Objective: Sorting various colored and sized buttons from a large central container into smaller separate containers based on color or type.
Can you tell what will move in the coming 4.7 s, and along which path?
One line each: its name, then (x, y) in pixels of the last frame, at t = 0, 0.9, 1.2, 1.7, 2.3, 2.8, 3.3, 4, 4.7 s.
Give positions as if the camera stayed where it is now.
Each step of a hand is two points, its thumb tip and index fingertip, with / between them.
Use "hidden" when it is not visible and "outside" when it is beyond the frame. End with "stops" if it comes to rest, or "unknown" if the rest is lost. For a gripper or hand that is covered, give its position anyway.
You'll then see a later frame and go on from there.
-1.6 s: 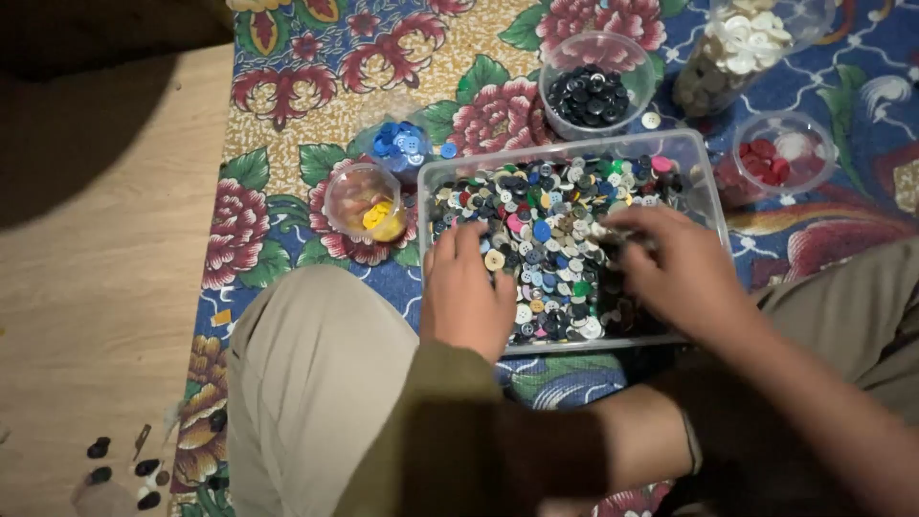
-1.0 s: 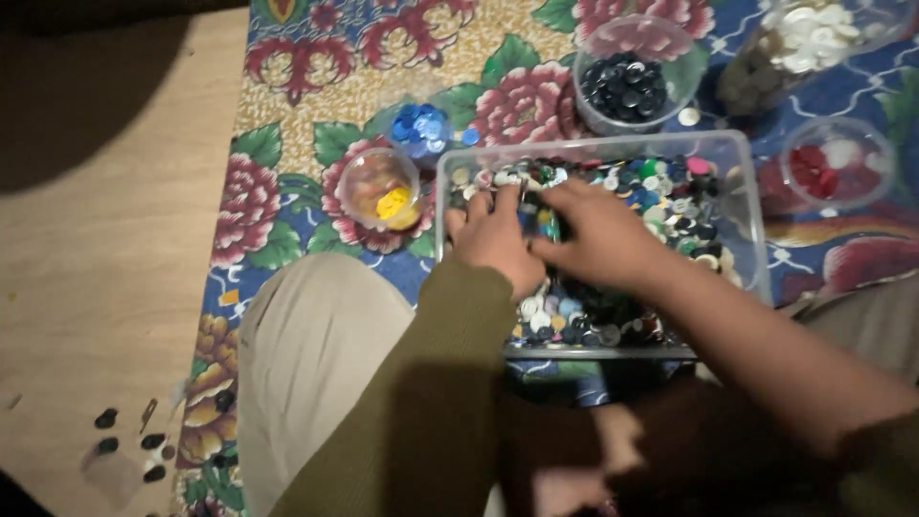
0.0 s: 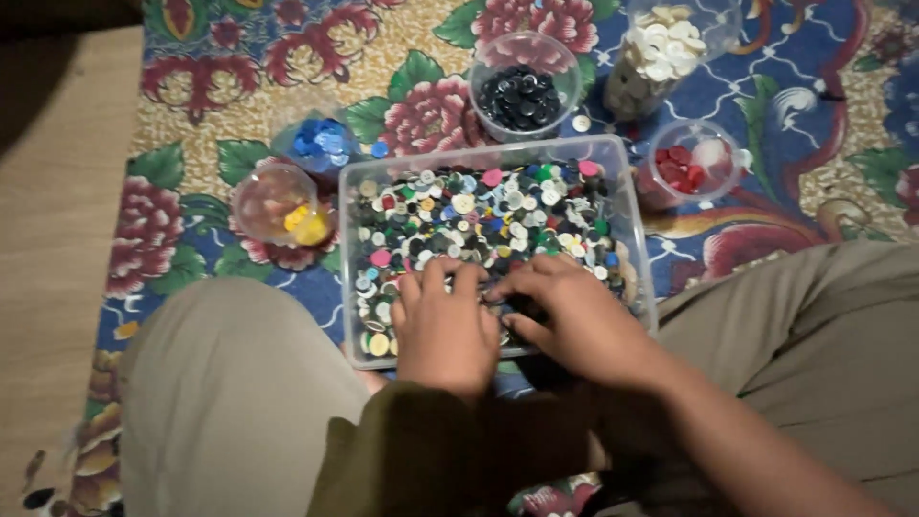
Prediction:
left hand: (482, 317)/(481, 285) (417, 263)/(417, 252) (422, 252)/(415, 248) (449, 263)/(468, 246) (468, 260)/(467, 251) (478, 274)/(473, 265) (459, 269)/(467, 250) (455, 316)/(467, 312) (394, 293)/(395, 284)
right hand: (511, 323)/(501, 300) (556, 313)/(540, 294) (559, 304)/(544, 284) (543, 275)/(536, 258) (559, 198)/(554, 207) (468, 253)/(473, 234) (523, 198)/(521, 182) (502, 304)/(481, 301) (530, 330)/(508, 310)

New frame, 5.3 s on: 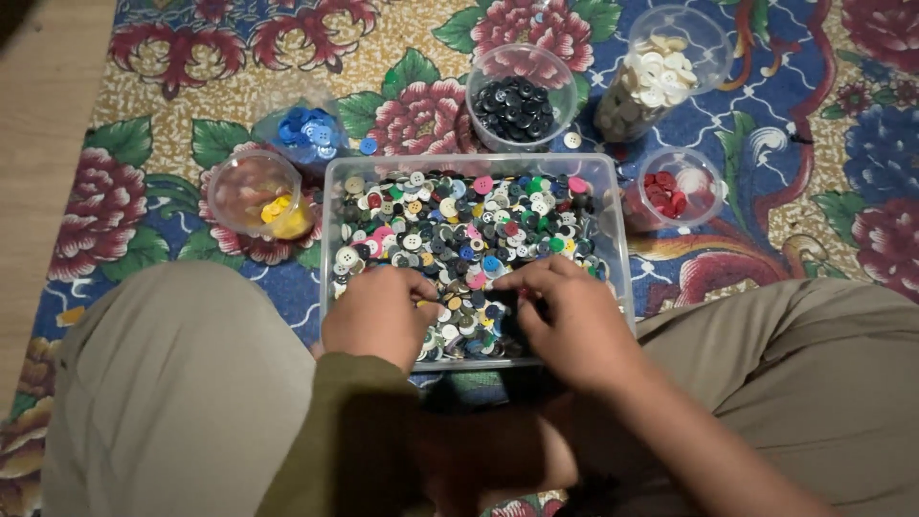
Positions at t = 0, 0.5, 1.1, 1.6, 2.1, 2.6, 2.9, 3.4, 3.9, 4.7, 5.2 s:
small dark button: hidden (470, 299) (488, 306) (483, 300) (518, 103) hidden hidden hidden hidden hidden hidden
small black button: hidden hidden hidden hidden (460, 274) (469, 278) (478, 257) hidden hidden hidden hidden
left hand: (425, 315)/(431, 305) (460, 310)/(465, 302) (383, 248)/(391, 224) (393, 269)/(387, 265) (452, 282)/(454, 281) (455, 287)/(460, 279) (456, 282)/(455, 271) (451, 305)/(447, 297) (418, 302)/(404, 257) (368, 291)/(361, 243) (425, 244)/(389, 202)
right hand: (522, 308)/(502, 294) (490, 319)/(474, 311) (499, 321)/(495, 317) (499, 309)/(486, 308) (523, 107)/(525, 92) (479, 280)/(473, 275) (487, 255)/(489, 269) (505, 188)/(504, 184) (481, 292)/(473, 255) (524, 295)/(515, 274) (489, 325)/(483, 285)

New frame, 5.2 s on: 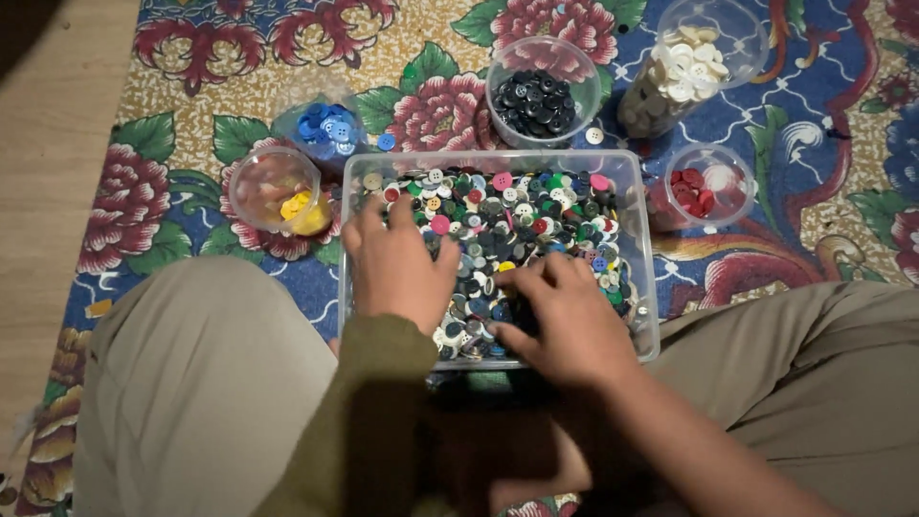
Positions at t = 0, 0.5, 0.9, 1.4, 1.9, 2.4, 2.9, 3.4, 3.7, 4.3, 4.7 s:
small red button: hidden hidden hidden hidden hidden hidden hidden hidden (510, 335) (496, 309) (517, 303)
left hand: (441, 244)/(405, 201) (508, 259)/(481, 215) (392, 251)/(386, 216) (397, 259)/(387, 240) (448, 293)/(444, 284) (467, 296)/(463, 291) (491, 304)/(485, 297) (489, 338)/(490, 324) (494, 342)/(497, 342) (483, 323)/(490, 312) (366, 311)/(375, 295)
right hand: (506, 326)/(500, 285) (545, 303)/(531, 271) (543, 300)/(527, 275) (542, 302)/(524, 279) (505, 298)/(491, 278) (481, 318)/(477, 295) (511, 322)/(507, 314) (710, 196)/(684, 219) (685, 206)/(661, 230) (509, 320)/(501, 309) (525, 316)/(523, 310)

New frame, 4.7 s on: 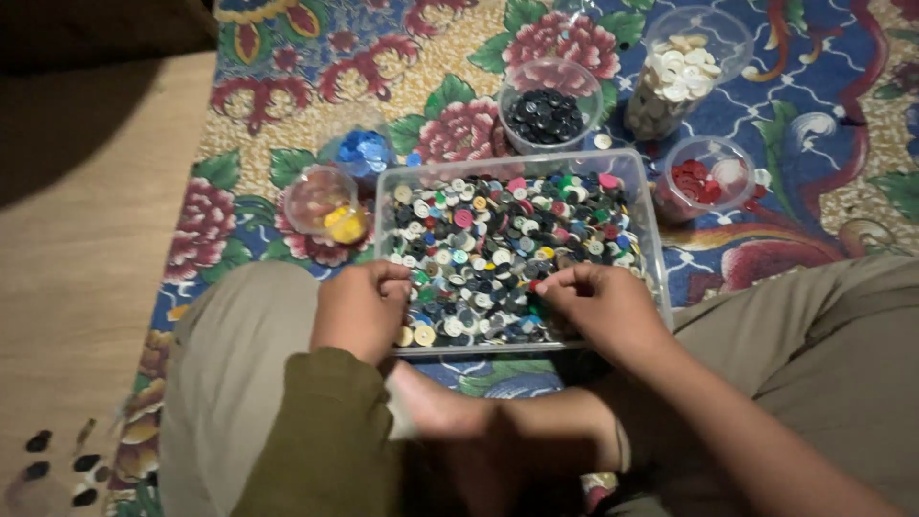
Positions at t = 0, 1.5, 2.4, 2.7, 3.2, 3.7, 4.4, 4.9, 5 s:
left hand: (402, 295)/(410, 283) (411, 293)/(414, 287) (417, 286)/(415, 282) (436, 285)/(429, 277) (444, 295)/(452, 266) (439, 300)/(449, 268) (437, 299)/(450, 271) (440, 295)/(451, 281) (440, 297)/(451, 281)
right hand: (545, 298)/(543, 295) (549, 307)/(542, 303) (557, 306)/(550, 302) (583, 268)/(571, 246) (527, 273)/(506, 238) (584, 245)/(589, 231) (582, 251)/(588, 234) (578, 250)/(577, 234) (563, 251)/(568, 230)

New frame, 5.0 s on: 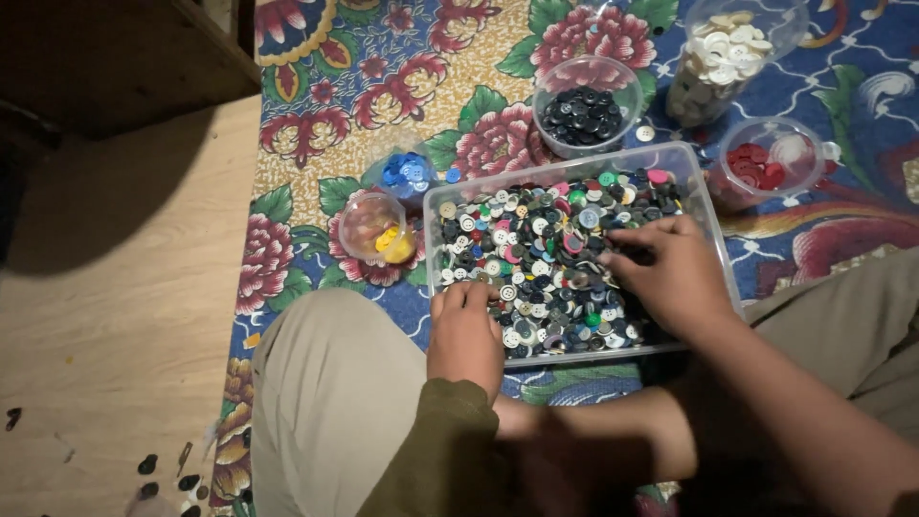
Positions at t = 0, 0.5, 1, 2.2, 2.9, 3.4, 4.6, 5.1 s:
left hand: (485, 321)/(494, 304) (489, 324)/(496, 302) (571, 305)/(567, 275) (505, 301)/(510, 287) (528, 306)/(534, 283) (568, 287)/(559, 261) (536, 268)/(538, 238) (539, 249)/(515, 231)
right hand: (609, 263)/(613, 239) (617, 261)/(620, 250) (651, 246)/(638, 241) (577, 304)/(550, 285) (656, 250)/(650, 247) (594, 121)/(594, 134) (555, 299)/(562, 305) (555, 316)/(552, 318)

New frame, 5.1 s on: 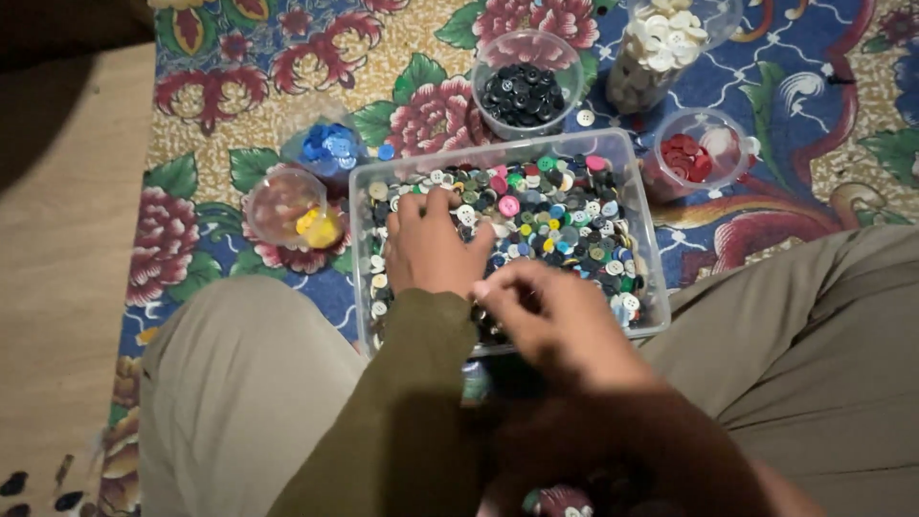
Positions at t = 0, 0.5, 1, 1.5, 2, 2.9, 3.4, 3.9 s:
small white button: hidden hidden hidden (464, 226) (527, 255) hidden hidden hidden
left hand: (478, 229)/(454, 209) (413, 277)/(410, 256) (467, 241)/(460, 213) (457, 235)/(458, 227) (516, 268)/(521, 263) (494, 275)/(492, 260) (419, 260)/(428, 251) (474, 314)/(478, 299)
right hand: (491, 300)/(489, 302) (558, 299)/(561, 285) (554, 316)/(538, 285) (557, 305)/(551, 283) (540, 265)/(536, 257) (604, 130)/(599, 151) (571, 253)/(571, 229) (531, 320)/(535, 313)

